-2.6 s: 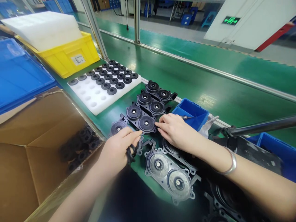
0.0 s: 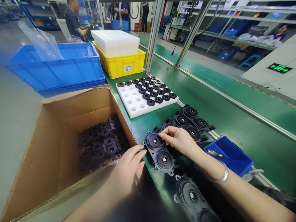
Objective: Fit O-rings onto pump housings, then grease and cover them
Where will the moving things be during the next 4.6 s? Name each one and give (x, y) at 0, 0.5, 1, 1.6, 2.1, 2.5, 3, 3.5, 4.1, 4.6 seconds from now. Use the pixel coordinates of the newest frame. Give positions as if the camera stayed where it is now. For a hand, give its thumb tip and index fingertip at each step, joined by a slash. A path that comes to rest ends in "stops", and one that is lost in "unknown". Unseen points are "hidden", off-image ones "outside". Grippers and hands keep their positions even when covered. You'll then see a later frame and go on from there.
bunch of black O-rings: (137, 175) (144, 178) (143, 177) (143, 176) (143, 175) (143, 174) (143, 173) (143, 172) (143, 171) (143, 174)
left hand: (141, 161)/(147, 152) (149, 162)/(152, 148) (147, 161)/(153, 148) (146, 160)/(151, 148) (146, 159)/(152, 148) (146, 159)/(153, 148) (144, 158)/(152, 147) (142, 158)/(153, 147) (145, 158)/(153, 148) (142, 159)/(154, 150)
right hand: (159, 133)/(162, 139) (161, 139)/(163, 142) (162, 138)/(163, 142) (164, 139)/(164, 143) (164, 141)/(165, 144) (165, 138)/(165, 141) (158, 132)/(158, 136) (159, 132)/(159, 134) (161, 133)/(162, 137) (167, 141)/(170, 147)

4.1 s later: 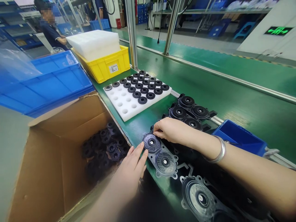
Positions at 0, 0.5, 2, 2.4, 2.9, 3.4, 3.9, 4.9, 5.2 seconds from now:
bunch of black O-rings: (141, 182) (142, 185) (143, 188) (143, 187) (144, 192) (153, 200) (132, 216) (136, 205) (147, 211)
black rubber O-ring: hidden hidden hidden hidden hidden (157, 191) (171, 180) (166, 168) (164, 165)
left hand: (142, 165)/(149, 152) (140, 166)/(151, 154) (136, 168)/(152, 155) (137, 167)/(151, 154) (144, 168)/(152, 156) (158, 179)/(162, 166) (135, 185)/(146, 176) (143, 180)/(151, 170) (155, 190)/(161, 177)
right hand: (156, 133)/(158, 137) (164, 141)/(168, 147) (166, 141)/(157, 134) (171, 144)/(163, 141) (165, 139)/(156, 133) (160, 203)/(170, 203) (177, 194)/(181, 193) (172, 163)/(172, 167) (168, 153)/(166, 157)

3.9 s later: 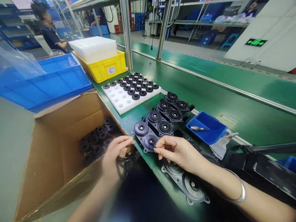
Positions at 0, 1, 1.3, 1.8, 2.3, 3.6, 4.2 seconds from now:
bunch of black O-rings: (123, 164) (127, 163) (136, 171) (136, 169) hidden hidden hidden
left hand: (127, 148)/(135, 141) (133, 148)/(139, 142) (143, 160)/(147, 149) (141, 157)/(147, 148) (142, 157)/(147, 147) (144, 159)/(149, 150) (144, 159)/(150, 150)
right hand: (154, 149)/(158, 152) (155, 138)/(156, 141) (154, 134)/(152, 137) (154, 133)/(153, 135) (155, 133)/(153, 135) (163, 145)/(165, 150) (160, 150)/(161, 155)

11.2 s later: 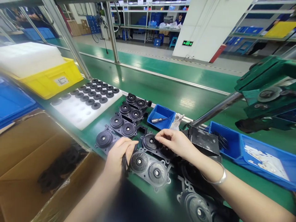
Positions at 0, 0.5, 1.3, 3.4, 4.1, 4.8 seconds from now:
bunch of black O-rings: (124, 165) (133, 172) (132, 172) hidden hidden hidden
left hand: (133, 145)/(139, 143) (141, 154)/(147, 146) (142, 154)/(147, 146) (148, 160)/(156, 152) (142, 155)/(147, 146) (142, 156)/(147, 147)

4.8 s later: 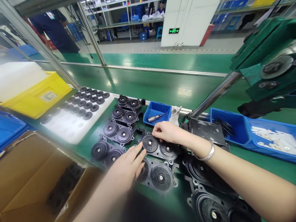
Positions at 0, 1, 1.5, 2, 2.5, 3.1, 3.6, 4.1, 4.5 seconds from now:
bunch of black O-rings: hidden hidden hidden hidden (146, 186) (156, 202) (162, 203) (143, 184) (159, 199)
black rubber O-ring: hidden hidden hidden hidden (151, 177) (171, 174) (178, 169) (173, 154) (169, 152)
left hand: (141, 163)/(146, 151) (142, 164)/(147, 153) (142, 164)/(147, 153) (133, 159)/(141, 149) (147, 167)/(153, 153) (172, 178)/(171, 176) (178, 177)/(174, 180) (154, 159)/(157, 155) (164, 173)/(168, 161)
right hand: (155, 134)/(155, 137) (160, 139)/(161, 142) (163, 140)/(163, 144) (168, 139)/(163, 142) (152, 184)/(160, 183) (177, 178)/(180, 185) (186, 163)/(178, 153) (180, 152)/(181, 154) (173, 144)/(171, 145)

